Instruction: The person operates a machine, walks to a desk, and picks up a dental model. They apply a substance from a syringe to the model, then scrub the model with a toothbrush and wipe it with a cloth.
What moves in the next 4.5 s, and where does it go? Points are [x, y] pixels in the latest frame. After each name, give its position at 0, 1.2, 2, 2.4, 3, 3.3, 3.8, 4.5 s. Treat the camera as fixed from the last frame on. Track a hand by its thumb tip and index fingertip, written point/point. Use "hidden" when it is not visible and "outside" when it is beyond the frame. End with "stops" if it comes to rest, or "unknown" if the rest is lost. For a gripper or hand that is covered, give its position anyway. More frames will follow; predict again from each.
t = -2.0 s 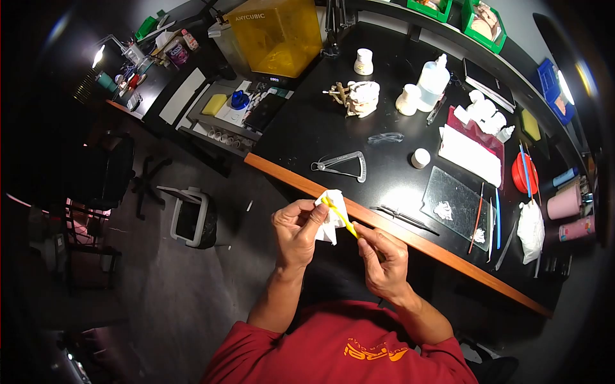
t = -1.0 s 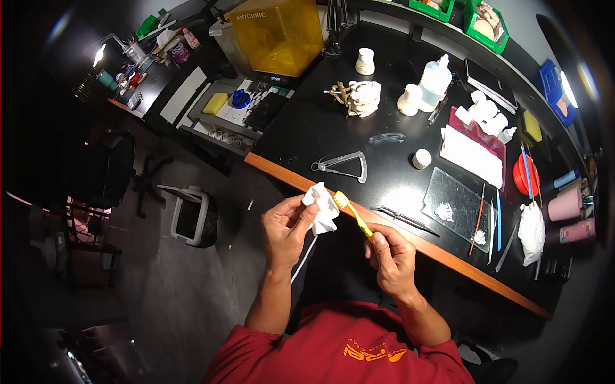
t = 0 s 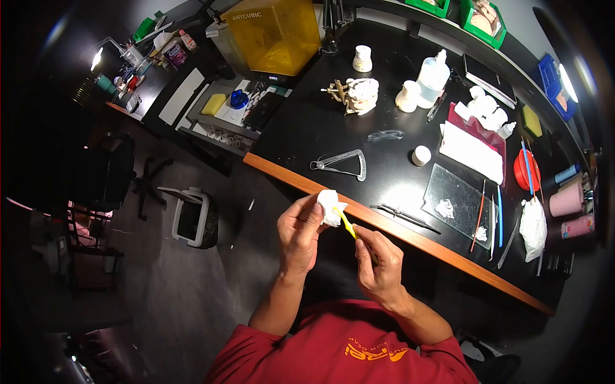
yellow toothbrush: [348, 226] [348, 231] [364, 225] [359, 229] [356, 221] [354, 221] [352, 231] [356, 234]
crumpled white tissue: [330, 206] [325, 218] [328, 214] [328, 206] [335, 199] [335, 203] [342, 203] [341, 218]
left hand: [316, 203]/[323, 200] [322, 214]/[326, 215] [322, 207]/[330, 212] [316, 208]/[325, 198] [320, 209]/[329, 199] [306, 209]/[325, 197] [325, 209]/[337, 204] [335, 215]/[334, 218]
right hand: [358, 242]/[355, 227] [365, 252]/[359, 232] [378, 243]/[372, 232] [373, 247]/[369, 234] [367, 240]/[364, 228] [365, 240]/[362, 228] [359, 248]/[360, 230] [369, 255]/[367, 236]

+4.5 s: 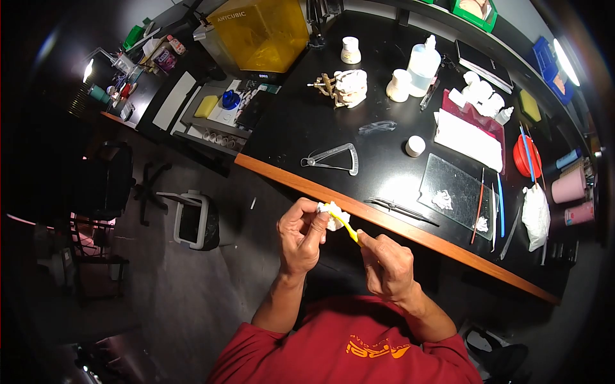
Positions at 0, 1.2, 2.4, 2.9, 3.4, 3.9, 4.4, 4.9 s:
yellow toothbrush: [350, 230] [354, 228] [353, 228] [361, 230] [389, 218] [373, 213] [374, 206] [388, 206]
crumpled white tissue: [333, 215] [330, 210] [331, 217] [338, 219] [343, 204] [346, 197] stops
left hand: [327, 212]/[326, 215] [316, 205]/[321, 205] [322, 210]/[329, 201] [328, 213]/[336, 210] [335, 203]/[335, 197] stops
right hand: [365, 251]/[360, 232] [366, 243]/[358, 231] [370, 245]/[361, 231] [377, 244]/[365, 235] [401, 239]/[396, 225] [393, 241]/[387, 219] [387, 233]/[382, 212] [405, 228]/[400, 212]

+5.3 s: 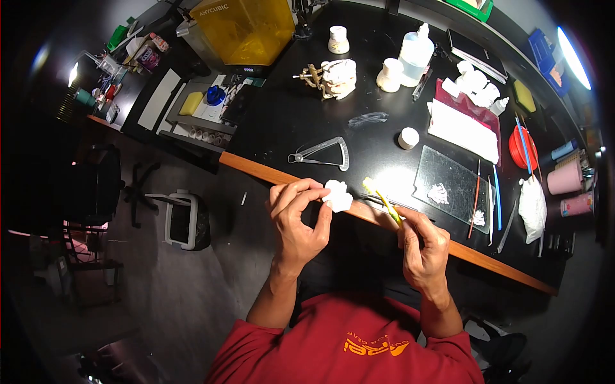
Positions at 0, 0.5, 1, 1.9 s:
crumpled white tissue: [337, 196] [341, 198] [341, 198] [267, 155]
metal dental caliper: [325, 150] [325, 150] [351, 118] [347, 119]
left hand: [325, 203]/[326, 193] [320, 186]/[313, 176] [345, 167]/[340, 143] [265, 157]/[262, 153]

